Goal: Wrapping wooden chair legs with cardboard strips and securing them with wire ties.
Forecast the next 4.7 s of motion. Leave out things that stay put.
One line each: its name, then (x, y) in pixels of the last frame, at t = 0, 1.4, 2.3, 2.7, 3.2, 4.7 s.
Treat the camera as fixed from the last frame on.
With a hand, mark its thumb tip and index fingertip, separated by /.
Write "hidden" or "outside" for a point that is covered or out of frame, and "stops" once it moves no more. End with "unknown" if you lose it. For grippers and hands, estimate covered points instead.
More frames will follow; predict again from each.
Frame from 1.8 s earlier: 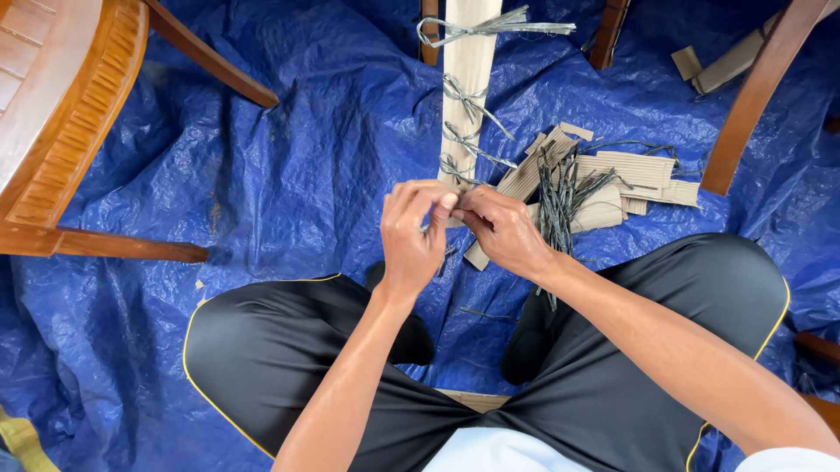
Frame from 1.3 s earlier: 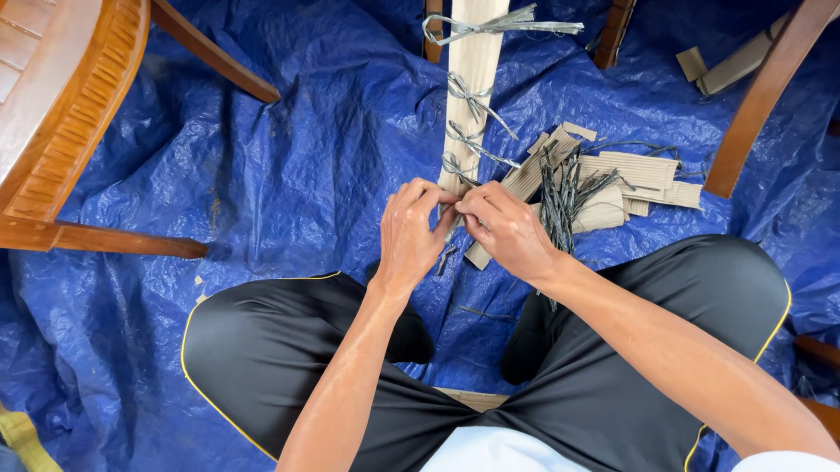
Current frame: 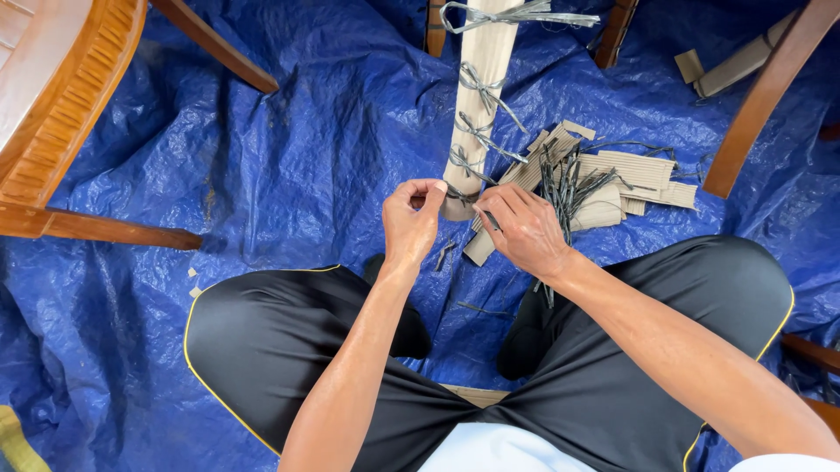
bundle of grey plastic ties: (562, 199) (562, 199) (562, 199) (562, 199) (594, 199) (793, 257)
left hand: (441, 184)/(441, 186) (433, 124)/(427, 122) (414, 120)/(415, 115) (411, 133)/(404, 127) (404, 139)/(398, 138) (398, 142)/(389, 142)
right hand: (481, 213)/(484, 206) (654, 169)/(660, 166) (690, 159)/(682, 149) (587, 221)/(626, 223) (567, 227)/(577, 227) (671, 211)/(680, 205)

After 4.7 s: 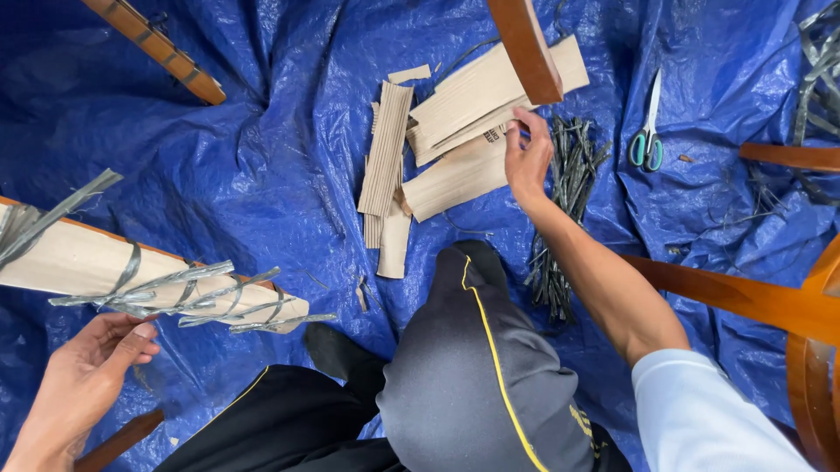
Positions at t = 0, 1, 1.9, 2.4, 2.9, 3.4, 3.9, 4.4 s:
long cardboard strip: (505, 94) (500, 90) (575, 92) (796, 35) (512, 144) (537, 4) outside outside
left hand: (147, 331)/(152, 325) (146, 332)/(147, 321) (131, 317)/(116, 299) (28, 353)/(25, 356) (505, 42)/outside outside outside outside
right hand: (514, 126)/(520, 112) (505, 102)/(518, 85) (542, 150)/(591, 111) (698, 102)/(826, 61) outside outside outside outside

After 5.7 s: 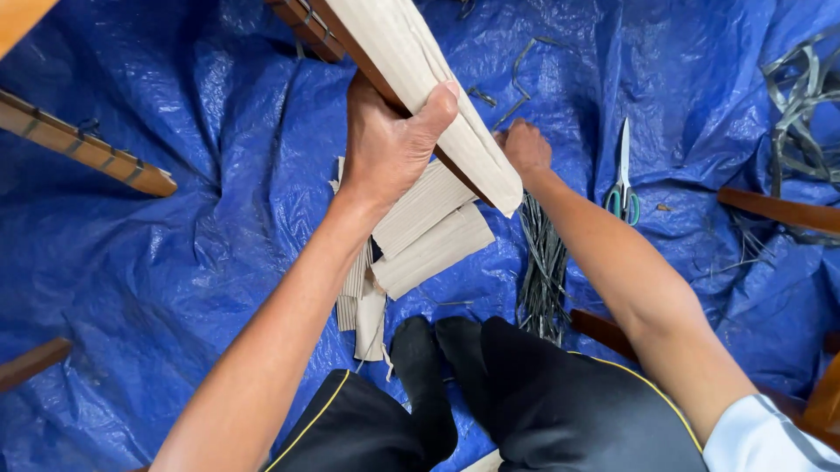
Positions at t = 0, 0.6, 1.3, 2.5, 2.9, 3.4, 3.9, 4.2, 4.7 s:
long cardboard strip: (423, 85) (416, 81) (391, 132) (433, 196) (441, 192) (433, 229) stops
grey plastic tie: hidden (478, 106) (433, 71) (415, 123) (421, 130) (443, 143) (421, 166) (421, 163) (409, 146)
left hand: (455, 94)/(439, 66) (443, 101)/(435, 93) (441, 93)/(437, 71) (417, 150)/(407, 136) (411, 174)/(406, 171) (421, 196)/(413, 200) (417, 191)/(412, 194) (431, 202)/(421, 204) (394, 139)/(395, 143)
right hand: (496, 135)/(511, 130) (519, 96)/(518, 95) (441, 62)/(434, 53) (405, 125)/(441, 117) (412, 122)/(460, 89) (469, 116)/(433, 120) (430, 167)/(421, 162) (423, 154)/(409, 139) (410, 159)/(419, 150)

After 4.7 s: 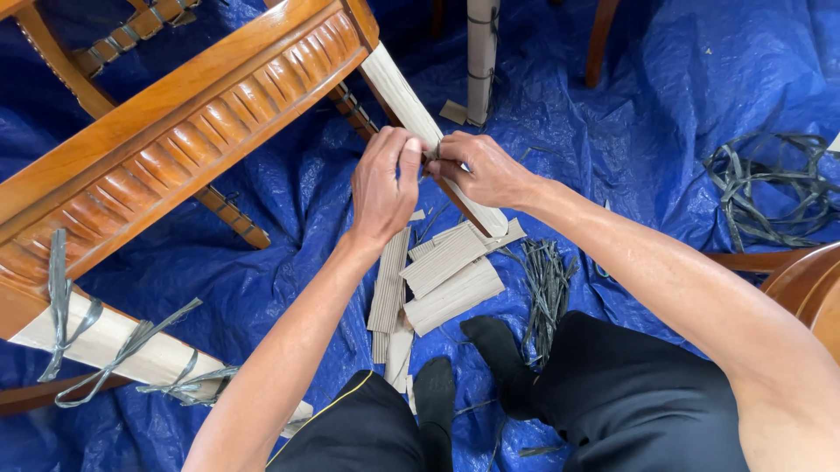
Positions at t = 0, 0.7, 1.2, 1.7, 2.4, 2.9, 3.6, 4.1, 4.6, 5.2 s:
grey plastic tie: (430, 156) (432, 166) (449, 147) (448, 155) (442, 160) (427, 156) (434, 149) (436, 144) (430, 159) (437, 155)
left hand: (420, 145)/(421, 150) (424, 152)/(429, 184) (415, 158)/(432, 168) (423, 166)/(423, 184) (422, 169)/(421, 189) (435, 179)/(433, 180) (427, 168)/(426, 153) (435, 162)/(433, 155) (433, 164)/(427, 161) (445, 175)/(432, 167)
right hand: (432, 169)/(438, 166) (440, 175)/(440, 165) (463, 142)/(463, 143) (475, 128)/(476, 138) (451, 156)/(455, 153) (436, 160)/(438, 157) (434, 156)/(435, 156) (443, 150)/(447, 148) (443, 156)/(441, 154) (445, 163)/(443, 168)

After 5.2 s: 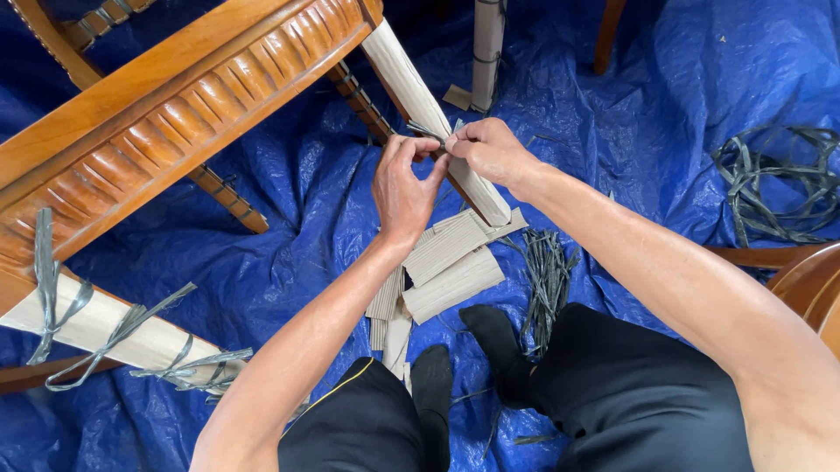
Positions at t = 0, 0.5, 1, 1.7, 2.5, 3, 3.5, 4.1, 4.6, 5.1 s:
bundle of grey plastic ties: (547, 285) (547, 285) (547, 285) (547, 285) (547, 285) (548, 292) (559, 256) (548, 270) stops
grey plastic tie: hidden hidden hidden hidden hidden hidden hidden hidden (553, 181) (503, 169)
left hand: (449, 159)/(436, 150) (442, 155)/(435, 154) (439, 157)/(436, 150) (422, 171)/(415, 164) (390, 223)/(382, 208) (393, 226)/(386, 211) (389, 224)/(384, 210) (390, 224)/(384, 210) (396, 222)/(389, 209) (433, 184)/(432, 158)
right hand: (450, 146)/(448, 152) (446, 144)/(451, 143) (441, 147)/(446, 145) (547, 156)/(553, 158) (545, 291)/(588, 281) (535, 298)/(576, 281) (569, 241)/(588, 215) (564, 233)/(574, 230) (559, 192)/(567, 194) (509, 169)/(505, 166)

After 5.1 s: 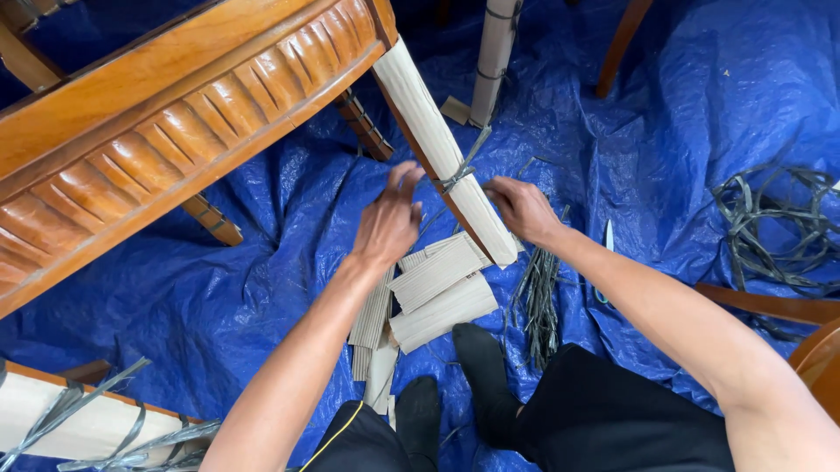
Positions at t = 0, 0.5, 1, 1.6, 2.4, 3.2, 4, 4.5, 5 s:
grey plastic tie: (487, 193) (473, 185) (447, 219) (450, 230) (451, 232) (452, 207) (459, 209) stops
left hand: (417, 208)/(416, 181) (427, 201)/(423, 198) (402, 242)/(397, 244) (416, 259)/(406, 262) (455, 234)/(442, 232) (429, 230)/(434, 220) (445, 196)/(451, 213) (440, 214)/(445, 218) (439, 218)/(435, 223)
right hand: (493, 193)/(489, 190) (478, 183)/(482, 180) (462, 222)/(472, 216) (455, 235)/(460, 223) (444, 240)/(443, 236) (451, 206)/(451, 217) (469, 221)/(470, 213) (492, 194)/(497, 197) (478, 197)/(475, 202)

